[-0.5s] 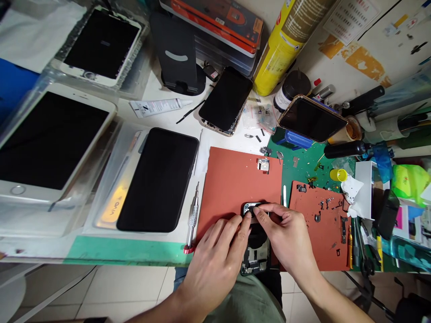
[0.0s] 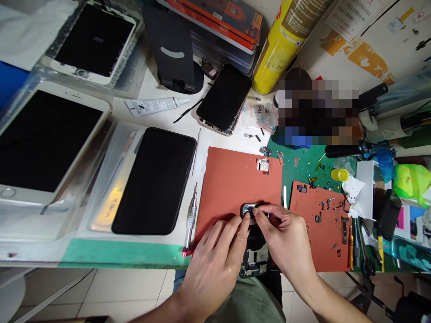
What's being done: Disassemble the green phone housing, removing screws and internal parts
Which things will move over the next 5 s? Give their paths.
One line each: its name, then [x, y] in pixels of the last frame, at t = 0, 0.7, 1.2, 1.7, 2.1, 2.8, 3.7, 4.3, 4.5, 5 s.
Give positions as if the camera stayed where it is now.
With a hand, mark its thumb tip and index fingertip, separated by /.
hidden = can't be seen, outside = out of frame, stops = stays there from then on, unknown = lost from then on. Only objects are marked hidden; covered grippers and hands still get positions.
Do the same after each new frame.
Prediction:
green phone housing: [255, 240] [255, 240] [255, 239] [254, 239] [254, 239] [254, 239] [255, 239] [257, 240] [258, 245] [264, 280]
left hand: [233, 237]/[249, 218] [232, 238]/[249, 218] [231, 239]/[251, 218] [232, 239]/[250, 218] [234, 235]/[249, 211] [235, 236]/[249, 212] [234, 236]/[248, 212] [242, 237]/[251, 222] [238, 235]/[244, 214] [266, 252]/[262, 241]
right hand: [257, 208]/[250, 211] [260, 208]/[255, 208] [260, 209]/[252, 209] [261, 209]/[253, 210] [261, 210]/[253, 209] [261, 211]/[253, 209] [265, 212]/[258, 207] [270, 236]/[269, 227] [271, 239]/[265, 235] [279, 276]/[270, 259]

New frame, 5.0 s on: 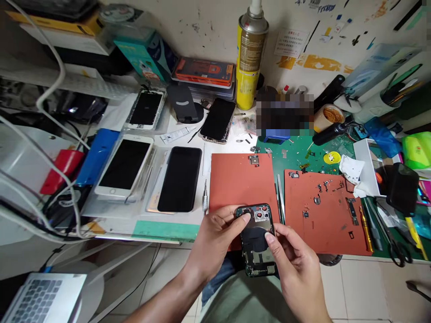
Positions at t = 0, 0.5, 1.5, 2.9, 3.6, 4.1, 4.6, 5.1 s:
green phone housing: [257, 240] [263, 243] [263, 247] stops
left hand: [252, 214]/[255, 213] [257, 218]/[259, 220] [262, 221]/[258, 229] [260, 218]/[259, 223] [260, 218]/[263, 220] [260, 222]/[266, 216] [256, 222]/[264, 216] [260, 220]/[265, 210]
right hand: [269, 237]/[266, 230] [274, 242]/[270, 234] [274, 243]/[271, 235] stops

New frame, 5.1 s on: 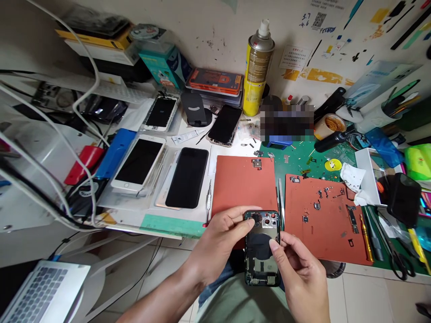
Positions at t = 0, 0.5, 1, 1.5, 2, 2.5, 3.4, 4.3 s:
green phone housing: [262, 248] [264, 249] [265, 250] [264, 251] [263, 252] [262, 253] [260, 246] [251, 225]
left hand: [260, 218]/[265, 210] [258, 218]/[261, 208] [259, 219]/[263, 210] [254, 221]/[261, 212] [253, 223]/[261, 211] [254, 224]/[261, 211] [257, 213]/[260, 209] [236, 249]/[241, 244]
right hand: [272, 245]/[271, 237] [274, 248]/[275, 239] [275, 250]/[276, 240] [275, 250]/[275, 241] [274, 251]/[273, 242] [272, 250]/[271, 245] [269, 244]/[268, 239] [261, 216]/[256, 224]

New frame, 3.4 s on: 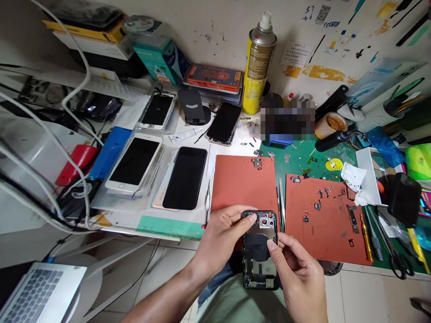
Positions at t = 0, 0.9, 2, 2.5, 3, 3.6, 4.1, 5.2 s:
green phone housing: [260, 249] [251, 226] [256, 218] [256, 218] [256, 218] [256, 221] stops
small metal bracket: [328, 193] [328, 193] [325, 193] [324, 194] [306, 209] [248, 199] stops
left hand: [258, 215]/[260, 210] [235, 251]/[241, 246] unknown
right hand: [270, 246]/[268, 241] [261, 217]/[256, 225] [324, 194]/[320, 204] [321, 190]/[320, 196] [307, 207]/[300, 216] [248, 198]/[247, 211] stops

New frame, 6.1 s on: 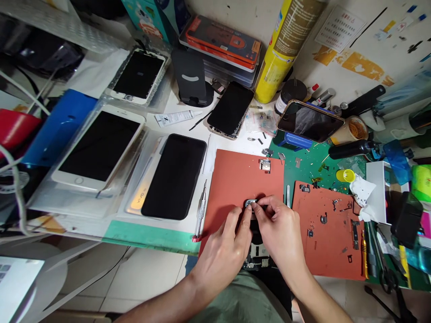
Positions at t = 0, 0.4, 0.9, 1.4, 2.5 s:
left hand: [240, 226]/[250, 207] [238, 227]/[250, 207] [240, 227]/[250, 208] [243, 226]/[251, 206] [209, 234]/[189, 224]
right hand: [255, 202]/[254, 210] [254, 203]/[254, 211] [271, 216]/[269, 221] [274, 255]/[271, 257] [330, 305]/[317, 292]

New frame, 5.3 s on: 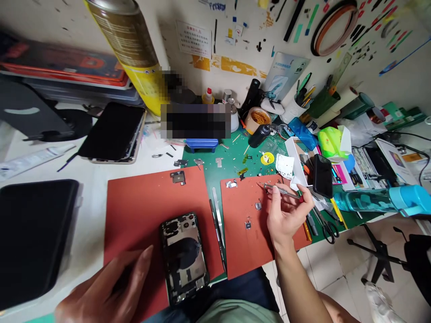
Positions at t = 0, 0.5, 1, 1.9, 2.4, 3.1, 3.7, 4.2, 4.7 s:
green phone housing: [184, 257] [184, 260] [177, 265] [179, 264] [179, 263] [177, 265] [188, 258] [195, 251] [194, 257]
silver screwdriver with red cap: [286, 193] [245, 232] [227, 236] [226, 243] [225, 249] [235, 249] [228, 290] [237, 295] [244, 313]
right hand: [274, 191]/[296, 186] [227, 243]/[251, 219] [199, 256]/[226, 227] [191, 265]/[219, 238] [187, 271]/[210, 254] [203, 265]/[234, 242] [210, 315]/[229, 273] outside/[228, 283] [231, 316]/[240, 273]

